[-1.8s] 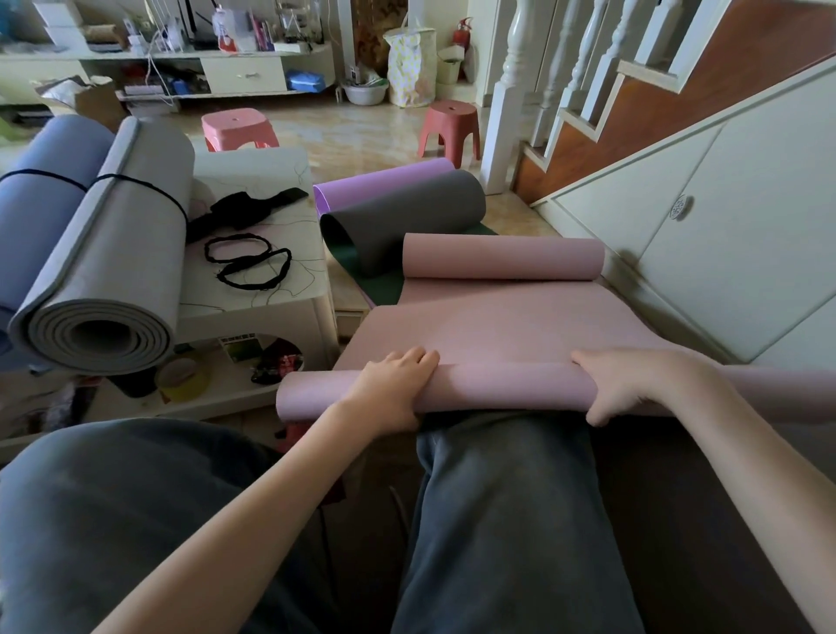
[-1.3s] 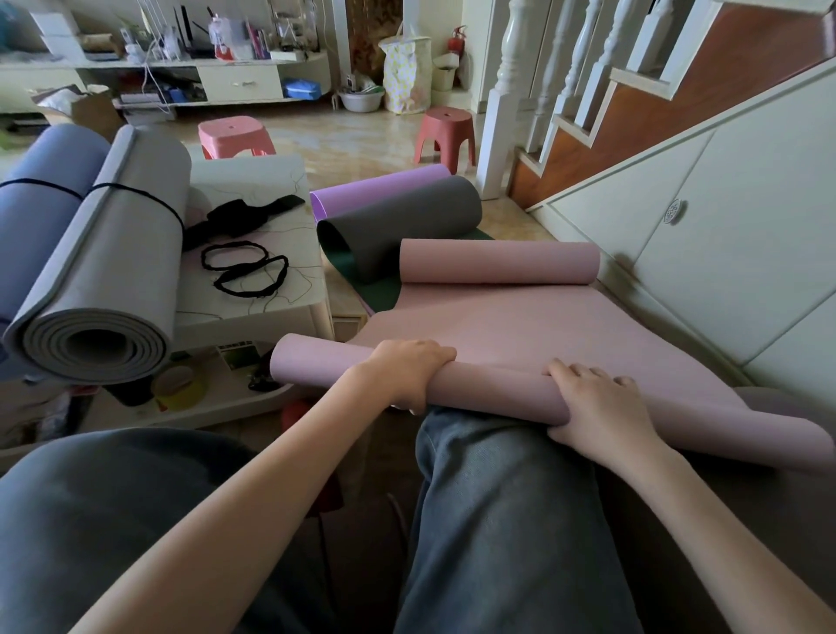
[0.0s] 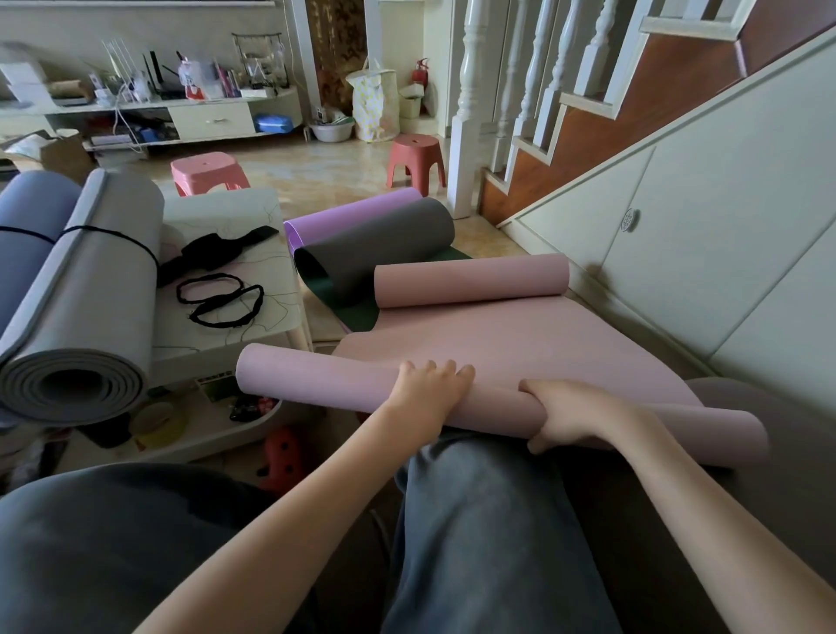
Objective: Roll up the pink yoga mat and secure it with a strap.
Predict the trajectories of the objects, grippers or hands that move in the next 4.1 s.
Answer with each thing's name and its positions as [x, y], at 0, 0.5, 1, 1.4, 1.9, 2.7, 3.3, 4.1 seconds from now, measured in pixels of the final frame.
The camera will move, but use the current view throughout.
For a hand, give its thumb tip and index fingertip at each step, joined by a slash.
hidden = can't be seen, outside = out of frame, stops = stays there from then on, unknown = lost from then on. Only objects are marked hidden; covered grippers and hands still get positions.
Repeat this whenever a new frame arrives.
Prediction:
pink yoga mat: [496, 390] [494, 370] [496, 366] [495, 379] [495, 400] [494, 387] [490, 375] [493, 363]
left hand: [424, 404]/[458, 368] [428, 392]/[456, 343] [434, 388]/[458, 339] [428, 413]/[449, 380] [421, 453]/[441, 417] [428, 440]/[449, 387] [436, 424]/[455, 353] [447, 428]/[437, 365]
right hand: [524, 450]/[520, 407] [539, 416]/[532, 372] [529, 418]/[535, 380] [533, 441]/[536, 393] [532, 462]/[509, 387] [537, 451]/[535, 387] [521, 420]/[513, 363] [535, 392]/[518, 345]

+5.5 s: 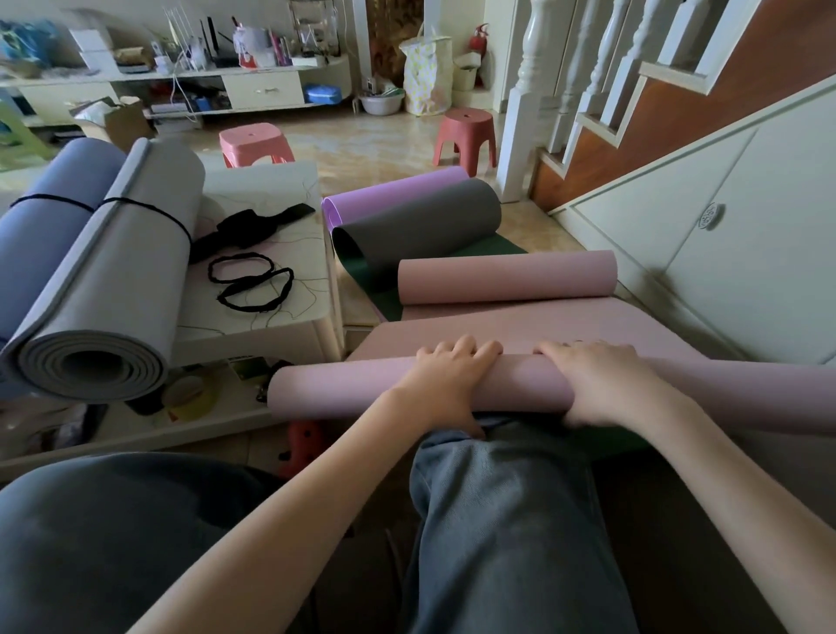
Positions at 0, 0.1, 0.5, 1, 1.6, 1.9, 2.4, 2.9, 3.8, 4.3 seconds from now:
pink yoga mat: [520, 369] [520, 368] [520, 357] [512, 352] [520, 348] [530, 371] [521, 479] [513, 472] [519, 417] [518, 394]
left hand: [487, 434]/[496, 347] [487, 428]/[497, 347] [499, 414]/[494, 355] [460, 393]/[471, 316] [467, 356]/[486, 317] [470, 378]/[494, 329] [427, 544]/[459, 465] [433, 529]/[469, 436] [472, 463]/[467, 400] [483, 449]/[480, 369]
right hand: [559, 415]/[534, 345] [559, 420]/[533, 342] [571, 394]/[544, 320] [557, 397]/[546, 347] [555, 398]/[552, 345] [566, 445]/[566, 366] [595, 577]/[567, 484] [538, 488]/[555, 448] [547, 407]/[578, 400] [533, 347]/[578, 388]

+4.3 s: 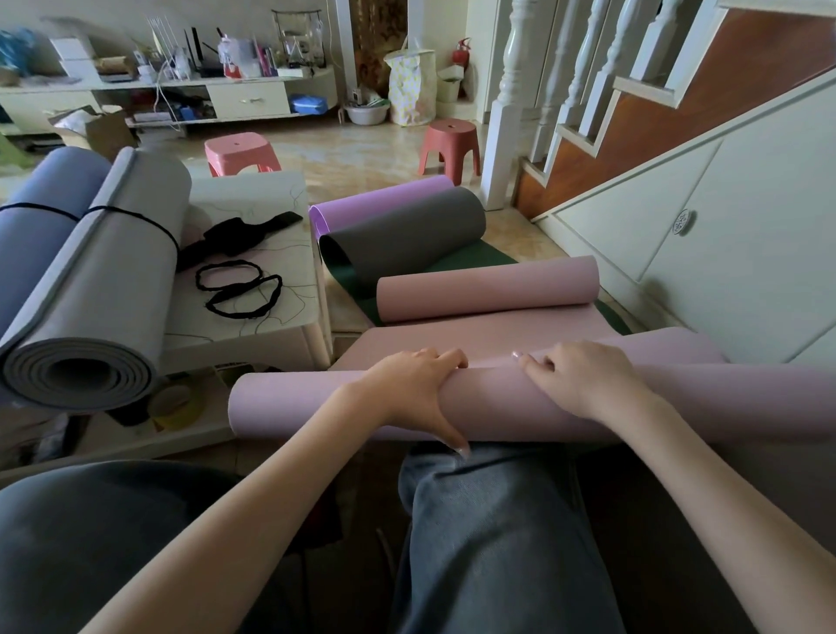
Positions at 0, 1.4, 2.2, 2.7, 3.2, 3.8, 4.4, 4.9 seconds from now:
pink yoga mat: [503, 392] [511, 368] [498, 434] [506, 404] [492, 386] [504, 404] [483, 381] [495, 371]
left hand: [471, 446]/[466, 369] [452, 406]/[458, 346] [458, 472]/[470, 397] [497, 459]/[483, 375] [463, 451]/[449, 349] [457, 455]/[453, 393] [447, 439]/[443, 339] [452, 412]/[462, 333]
right hand: [516, 347]/[560, 385] [538, 321]/[568, 356] [506, 400]/[534, 413] [515, 328]/[543, 364] [463, 334]/[508, 352] [501, 377]/[514, 391] [483, 334]/[515, 374] [516, 419]/[504, 326]

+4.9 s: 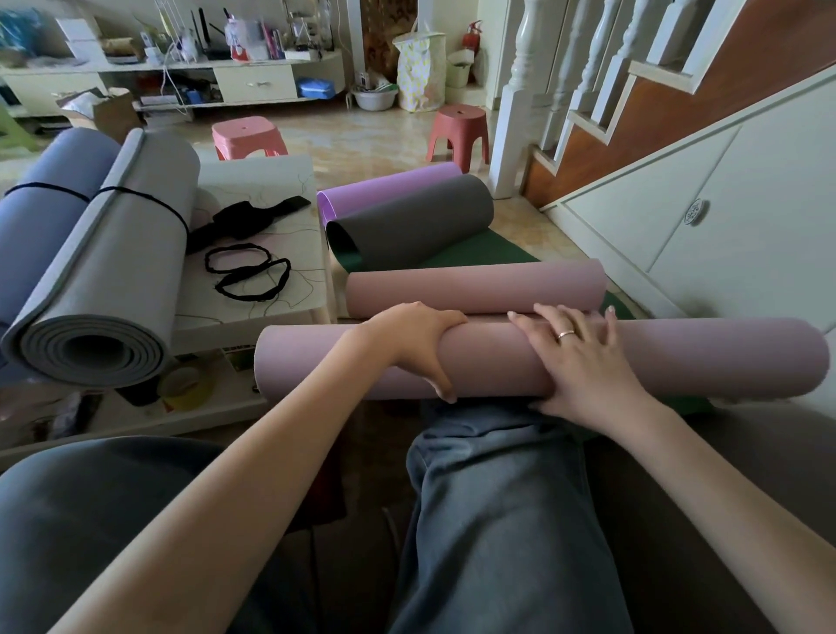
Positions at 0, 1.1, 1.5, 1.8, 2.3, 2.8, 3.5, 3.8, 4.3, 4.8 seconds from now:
pink yoga mat: [503, 356] [521, 421] [530, 401] [523, 393] [534, 393] [542, 415] [521, 379] [527, 376] [531, 401] [544, 457]
left hand: [459, 394]/[471, 318] [466, 439]/[469, 364] [504, 420]/[490, 386] [504, 443]/[514, 336] [503, 434]/[519, 348] [502, 423]/[502, 391] [495, 416]/[500, 346] [495, 415]/[498, 339] [485, 437]/[507, 350] [488, 439]/[494, 398]
right hand: [523, 403]/[513, 310] [569, 436]/[545, 390] [536, 374]/[527, 338] [529, 344]/[535, 353] [524, 323]/[540, 350] [530, 331]/[553, 362] [527, 358]/[539, 346] [519, 426]/[524, 325] [532, 443]/[523, 365] [539, 450]/[528, 402]

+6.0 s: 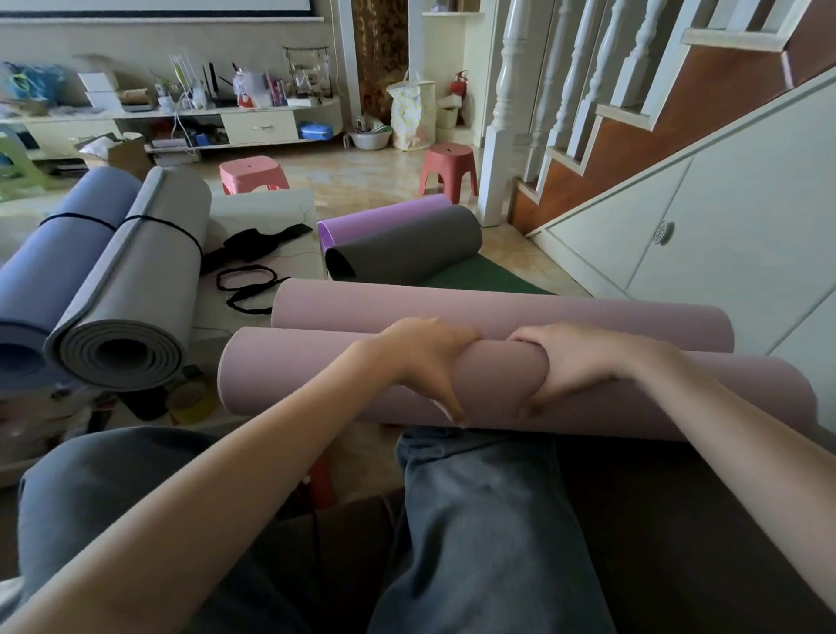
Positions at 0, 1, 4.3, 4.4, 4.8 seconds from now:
pink yoga mat: [499, 382] [491, 393] [435, 284] [425, 278] [367, 306]
left hand: [470, 422]/[481, 348] [472, 388]/[467, 384] [427, 391]/[435, 341] [414, 412]/[439, 379] [322, 229]/[296, 195]
right hand: [517, 413]/[496, 351] [506, 336]/[489, 273] [496, 220]/[535, 250] [466, 218]/[514, 238] [357, 295]/[411, 248]

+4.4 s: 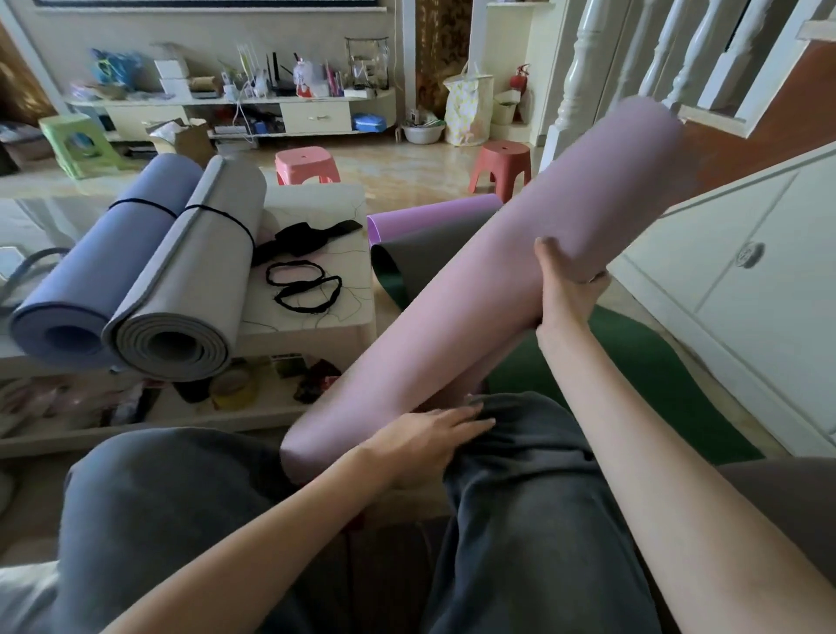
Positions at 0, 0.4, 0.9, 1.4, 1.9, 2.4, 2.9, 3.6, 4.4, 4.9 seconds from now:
pink yoga mat: [483, 294] [423, 321] [376, 373] [381, 371] [405, 369] [405, 360] [388, 370] [380, 373] [438, 375] [438, 375]
black elastic loop strap: [308, 294] [308, 294] [308, 294] [308, 294] [308, 294] [308, 294] [308, 294] [317, 301] [323, 304] [328, 305]
left hand: [460, 441]/[490, 407] [383, 240]/[357, 200] [374, 266]/[339, 258] [393, 243]/[381, 251] [395, 267]/[369, 267] [406, 320]/[411, 266] [417, 338]/[410, 271] [365, 226]/[363, 265] [295, 302]/[309, 284] [299, 320]/[305, 305]
right hand: [539, 234]/[587, 258] [410, 309]/[471, 261] [363, 350]/[402, 313] [384, 334]/[383, 325] [419, 316]/[433, 305] [423, 324]/[404, 243] [415, 341]/[395, 247] [415, 238]/[415, 271] [320, 280]/[315, 270] [326, 278]/[329, 275]

